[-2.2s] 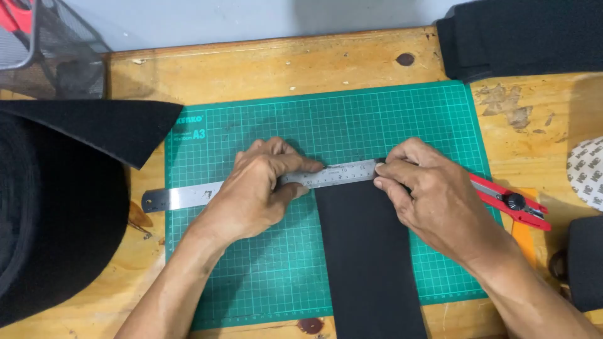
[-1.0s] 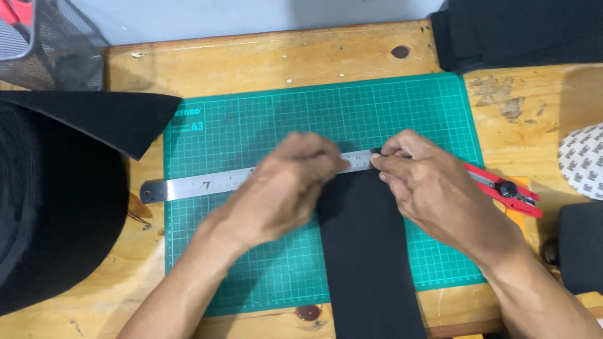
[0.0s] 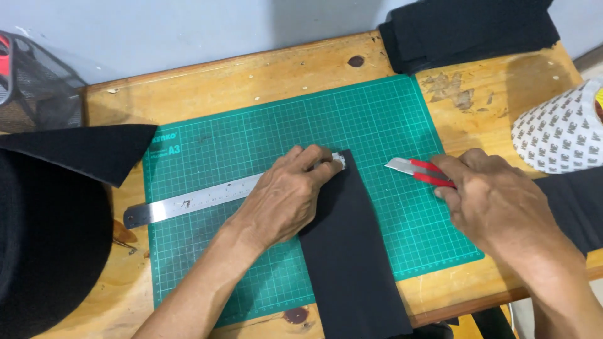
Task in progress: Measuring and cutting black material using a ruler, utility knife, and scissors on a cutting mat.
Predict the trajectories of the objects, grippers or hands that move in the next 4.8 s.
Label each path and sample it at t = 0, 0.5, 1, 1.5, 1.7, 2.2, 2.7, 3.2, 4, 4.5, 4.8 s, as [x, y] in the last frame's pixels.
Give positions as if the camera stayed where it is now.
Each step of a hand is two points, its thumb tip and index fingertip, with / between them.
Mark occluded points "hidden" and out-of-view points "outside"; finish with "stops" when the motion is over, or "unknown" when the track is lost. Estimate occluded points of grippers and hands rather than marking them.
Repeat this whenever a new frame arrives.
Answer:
steel ruler: [236, 190] [237, 192] [238, 191] [237, 191] [236, 191] [235, 190] [235, 191] [235, 191] [237, 191] [220, 192] [220, 193]
red utility knife: [443, 176] [398, 190] [373, 188] [359, 182] [361, 184] [367, 189] [372, 195] [365, 194] [404, 161] [434, 161] [434, 161]
left hand: [318, 171]/[340, 163] [318, 175]/[342, 163] [323, 178]/[341, 163] [324, 179]/[342, 163] [325, 180]/[343, 162] [325, 178]/[340, 161] [321, 178]/[340, 163] [324, 177]/[340, 163] [327, 178]/[342, 161] [299, 160]/[311, 159] [301, 160]/[303, 152]
right hand: [442, 190]/[434, 162] [393, 188]/[392, 165] [374, 192]/[362, 151] [360, 200]/[355, 154] [353, 206]/[352, 156] [355, 212]/[350, 160] [373, 200]/[364, 156] [367, 196]/[353, 154] [401, 166]/[408, 113] [353, 161]/[344, 144] [354, 163]/[350, 159]

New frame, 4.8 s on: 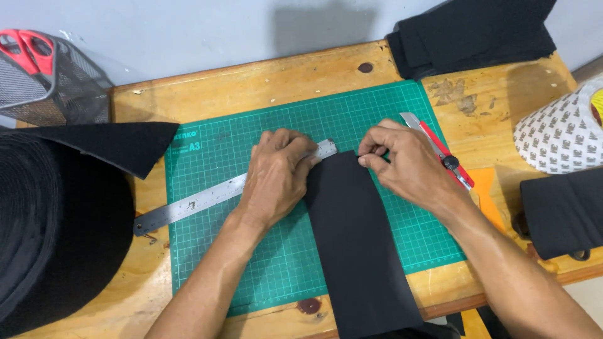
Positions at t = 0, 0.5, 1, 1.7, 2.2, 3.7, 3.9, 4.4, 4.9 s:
steel ruler: [237, 186] [233, 186] [234, 189] [254, 175] [350, 203] [343, 194] [339, 184] [342, 187] [346, 188]
black rectangular fabric piece: [357, 239] [367, 221] [369, 211] [363, 207] [362, 208] [330, 201] [325, 191] [331, 188] [333, 188]
left hand: [314, 157]/[316, 150] [277, 171]/[273, 149] [257, 175]/[254, 159] [253, 118]/[205, 74] [355, 199]/[340, 148] [295, 148]/[279, 116] [290, 134]/[286, 106] [331, 149]/[320, 129] [338, 154]/[327, 128]
right hand: [365, 160]/[361, 157] [370, 137]/[368, 134] [377, 128]/[378, 120] [364, 123]/[369, 124] [364, 126]/[363, 120] [358, 296]/[349, 246] [347, 292]/[345, 236] [360, 285]/[354, 237] [366, 285]/[356, 237]

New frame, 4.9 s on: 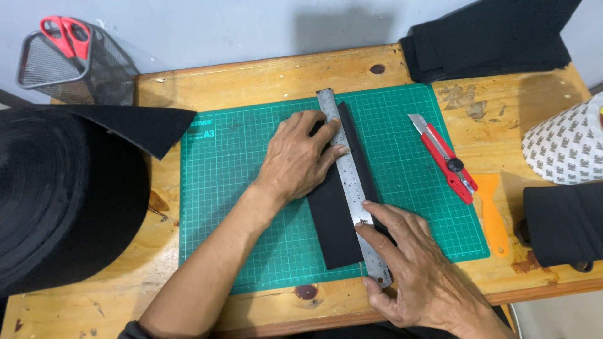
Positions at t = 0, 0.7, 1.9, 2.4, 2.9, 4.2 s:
left hand: [346, 149]/[337, 124] [348, 154]/[334, 128] [347, 150]/[336, 126] [347, 151]/[335, 127] [356, 162]/[342, 127] [362, 176]/[342, 118]
right hand: [364, 276]/[357, 229] [317, 285]/[333, 238] unknown

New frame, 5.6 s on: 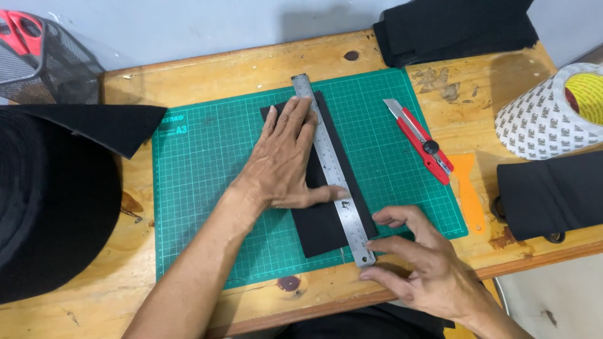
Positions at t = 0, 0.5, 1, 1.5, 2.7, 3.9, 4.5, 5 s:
left hand: [346, 196]/[315, 112] [349, 210]/[316, 113] [350, 209]/[316, 113] [350, 208]/[315, 112] [351, 208]/[315, 112] [347, 203]/[316, 126] [349, 212]/[318, 121] [351, 216]/[319, 123]
right hand: [364, 273]/[368, 249] [378, 232]/[371, 220] [373, 228]/[373, 221] [370, 227]/[366, 220] [318, 94]/[313, 98] [317, 92]/[309, 83] [340, 144]/[339, 143] [378, 239]/[368, 230]

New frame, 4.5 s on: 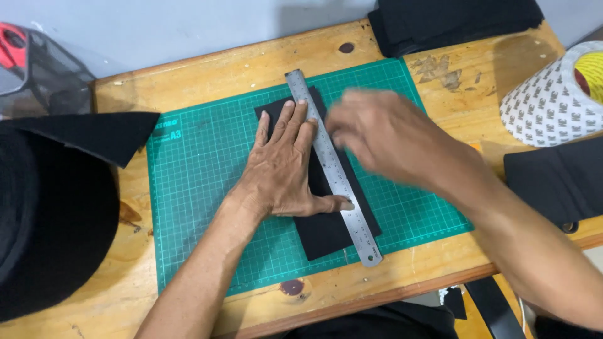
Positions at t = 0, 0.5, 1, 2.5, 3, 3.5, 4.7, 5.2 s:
right hand: [337, 142]/[336, 140] [382, 237]/[370, 229] [377, 216]/[372, 227] [373, 232]/[369, 226] [368, 229]/[369, 227] [350, 165]/[346, 164] [375, 228]/[375, 225] [369, 228]/[370, 223]

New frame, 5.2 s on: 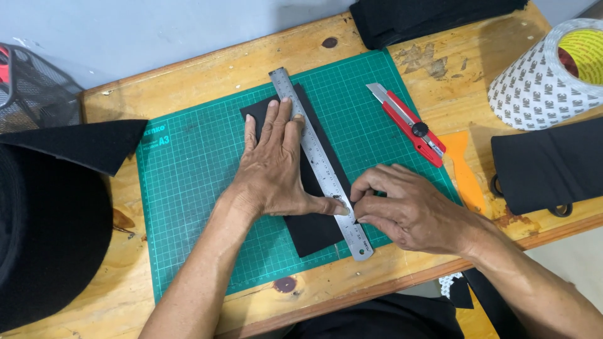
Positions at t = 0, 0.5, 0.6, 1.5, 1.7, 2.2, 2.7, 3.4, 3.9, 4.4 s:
left hand: [345, 214]/[300, 114] [344, 215]/[299, 114] [344, 215]/[299, 114] [343, 212]/[297, 111] [343, 212]/[297, 113] [343, 212]/[297, 112] [329, 168]/[302, 124] [334, 194]/[295, 112] [332, 196]/[298, 133] [333, 195]/[299, 130]
right hand: [357, 221]/[358, 217] [355, 222]/[354, 213] [355, 222]/[356, 214] [295, 86]/[294, 92] [296, 89]/[293, 95] [293, 85]/[292, 92] [295, 86]/[294, 92] [298, 88]/[293, 93] [297, 85]/[295, 91] [298, 84]/[288, 81]

